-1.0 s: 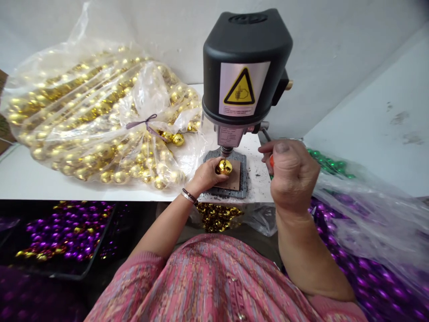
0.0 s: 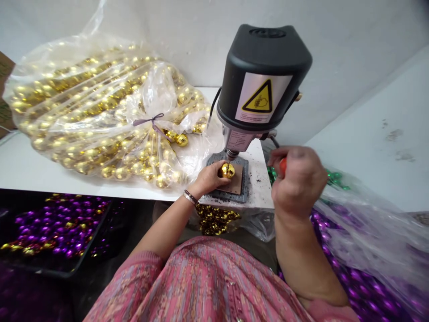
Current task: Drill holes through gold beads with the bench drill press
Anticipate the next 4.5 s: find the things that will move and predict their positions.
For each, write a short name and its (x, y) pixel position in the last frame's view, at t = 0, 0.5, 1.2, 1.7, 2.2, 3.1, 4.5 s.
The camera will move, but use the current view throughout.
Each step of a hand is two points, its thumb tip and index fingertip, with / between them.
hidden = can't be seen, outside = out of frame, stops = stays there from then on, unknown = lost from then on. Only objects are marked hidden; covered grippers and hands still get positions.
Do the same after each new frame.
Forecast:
drill press lever with red knob: (282, 165) (292, 158) (286, 162) (302, 132) (308, 92) (272, 168) (299, 139)
gold bead: (228, 171) (219, 206) hidden hidden hidden hidden hidden
gold bead: (182, 140) (182, 140) (196, 146) (221, 168) (226, 169) (227, 170) (212, 212)
left hand: (228, 180)/(229, 164) (203, 161)/(206, 154) (199, 146)/(198, 145) (224, 173)/(222, 167) (226, 177)/(225, 162) (229, 179)/(228, 165) (215, 221)/(219, 197)
right hand: (293, 150)/(268, 156) (305, 135)/(274, 147) (300, 145)/(269, 154) (320, 93)/(288, 129) (330, 52)/(296, 94) (270, 171)/(262, 167) (319, 122)/(292, 134)

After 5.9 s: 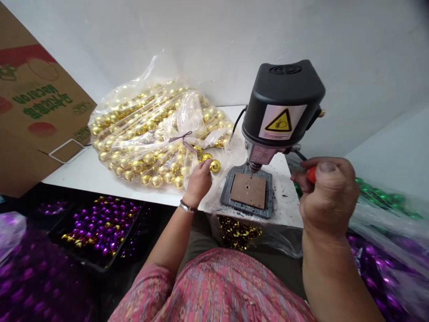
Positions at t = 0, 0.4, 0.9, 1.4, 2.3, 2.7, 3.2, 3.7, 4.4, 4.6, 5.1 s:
drill press lever with red knob: (312, 174) (311, 176) (310, 177) (309, 177) (308, 177) (307, 182) (300, 182) (298, 183) (321, 165) (321, 165) (314, 174)
gold bead: hidden (207, 175) (229, 184) (242, 181) (248, 182) (250, 182) (250, 183) (250, 183) (248, 187) (245, 199) hidden
left hand: (207, 172)/(212, 164) (210, 181)/(207, 168) (226, 181)/(230, 179) (246, 186)/(242, 175) (253, 191)/(250, 175) (254, 192)/(253, 177) (253, 192)/(252, 178) (252, 192)/(252, 176) (250, 197)/(251, 178) (245, 212)/(249, 189) (208, 175)/(208, 171)
right hand: (318, 163)/(300, 167) (317, 166)/(301, 169) (319, 166)/(299, 169) (318, 168)/(297, 168) (318, 168)/(297, 169) (317, 167)/(299, 178) (306, 171)/(295, 182) (300, 178)/(290, 185) (335, 140)/(309, 163) (330, 144)/(311, 163) (327, 155)/(304, 171)

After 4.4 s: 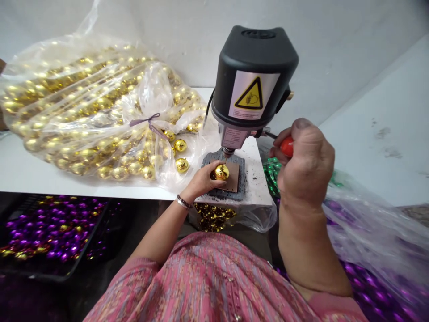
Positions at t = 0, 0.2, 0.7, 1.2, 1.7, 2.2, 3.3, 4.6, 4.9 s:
drill press lever with red knob: (287, 147) (287, 147) (281, 156) (279, 159) (277, 159) (274, 162) (287, 146) (279, 159) (277, 160)
gold bead: (222, 173) (219, 185) hidden hidden hidden hidden hidden hidden hidden
gold bead: (182, 165) (182, 165) (181, 164) (203, 166) (219, 167) (224, 169) (221, 169) hidden hidden
gold bead: (180, 146) (180, 146) (180, 146) (180, 146) (180, 146) (180, 146) (180, 146) (202, 158) (214, 165)
left hand: (224, 183)/(225, 163) (219, 197)/(223, 175) (182, 163)/(182, 158) (206, 172)/(201, 153) (221, 173)/(219, 161) (226, 177)/(226, 165) (225, 181)/(225, 166) (201, 158)/(204, 157) (219, 170)/(217, 164)
right hand: (301, 120)/(277, 145) (297, 124)/(278, 146) (293, 136)/(272, 154) (291, 139)/(269, 157) (286, 143)/(268, 156) (281, 148)/(265, 160) (299, 128)/(277, 149) (290, 142)/(268, 156) (289, 146)/(267, 156)

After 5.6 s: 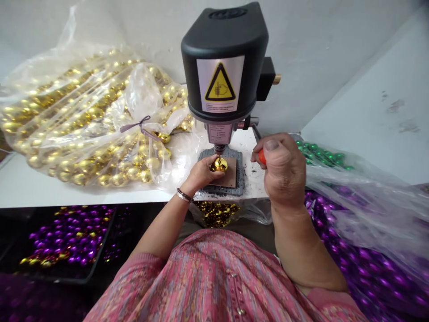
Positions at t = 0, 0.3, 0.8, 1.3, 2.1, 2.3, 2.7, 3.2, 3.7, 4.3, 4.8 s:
drill press lever with red knob: (262, 157) (257, 161) (254, 163) (272, 139) (266, 153) (265, 154) (264, 156) (273, 132) (283, 75) (283, 84) (261, 160)
gold bead: (221, 165) (220, 165) (219, 165) (215, 176) hidden hidden hidden hidden hidden hidden hidden
gold bead: hidden hidden hidden hidden hidden (166, 160) (189, 161) (206, 166) (212, 166) (220, 164) (221, 165)
left hand: (222, 173)/(220, 156) (222, 173)/(220, 157) (223, 173)/(222, 162) (220, 185)/(219, 169) (165, 159)/(166, 156) (168, 164)/(167, 154) (193, 166)/(193, 149) (209, 173)/(207, 158) (214, 171)/(212, 159) (222, 172)/(222, 157) (222, 174)/(223, 161)
right hand: (267, 143)/(253, 153) (260, 153)/(251, 159) (256, 161)/(248, 161) (283, 110)/(263, 135) (274, 134)/(258, 147) (274, 137)/(256, 149) (273, 140)/(252, 151) (288, 98)/(264, 134) outside/(279, 77) (294, 31)/(277, 87) (260, 142)/(256, 156)

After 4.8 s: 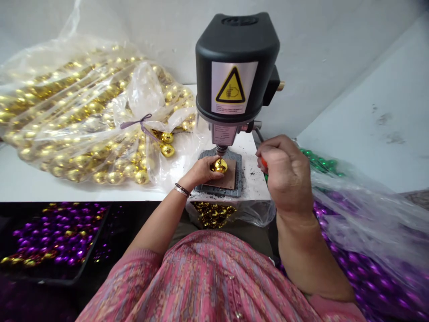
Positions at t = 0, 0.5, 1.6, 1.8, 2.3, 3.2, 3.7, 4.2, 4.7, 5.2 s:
drill press lever with red knob: (263, 162) (258, 160) (272, 146) (271, 149) (267, 153) (265, 153) (260, 157) (256, 165) (277, 136) (275, 143)
gold bead: (221, 166) (221, 166) (207, 210) hidden hidden hidden hidden hidden hidden hidden
gold bead: (168, 150) (168, 150) (168, 150) (167, 145) (194, 159) (218, 166) (220, 165) (220, 166) (209, 204) hidden
left hand: (222, 175)/(223, 162) (222, 174)/(223, 160) (203, 188)/(206, 174) (171, 151)/(173, 144) (194, 159)/(198, 156) (221, 171)/(218, 161) (223, 174)/(221, 163) (223, 175)/(221, 163) (206, 184)/(208, 170) (177, 138)/(173, 136)
right hand: (263, 144)/(258, 158) (259, 156)/(247, 154) (278, 120)/(262, 141) (276, 125)/(258, 143) (273, 132)/(255, 145) (272, 137)/(256, 151) (259, 157)/(249, 160) (259, 158)/(248, 159) (284, 109)/(264, 132) (280, 124)/(261, 141)

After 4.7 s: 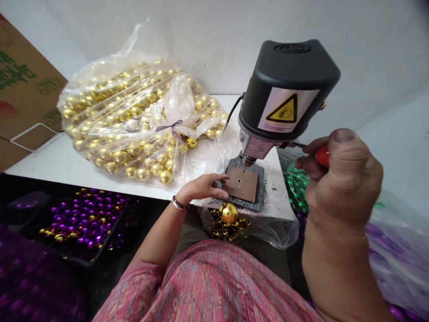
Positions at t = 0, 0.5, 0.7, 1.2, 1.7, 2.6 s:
drill press lever with red knob: (323, 157) (318, 162) (316, 164) (318, 160) (338, 123) (293, 176)
gold bead: (192, 142) (198, 145) (200, 147) (232, 173) (238, 174) (242, 176)
left hand: (227, 192)/(229, 178) (201, 144)/(197, 141) (205, 153)/(199, 146) (237, 177)/(235, 170) (240, 180)/(238, 168) (243, 184)/(243, 170)
right hand: (336, 131)/(305, 150) (327, 145)/(300, 158) (326, 145)/(298, 159) (335, 135)/(304, 157) (355, 78)/(323, 125) (293, 176)/(282, 175)

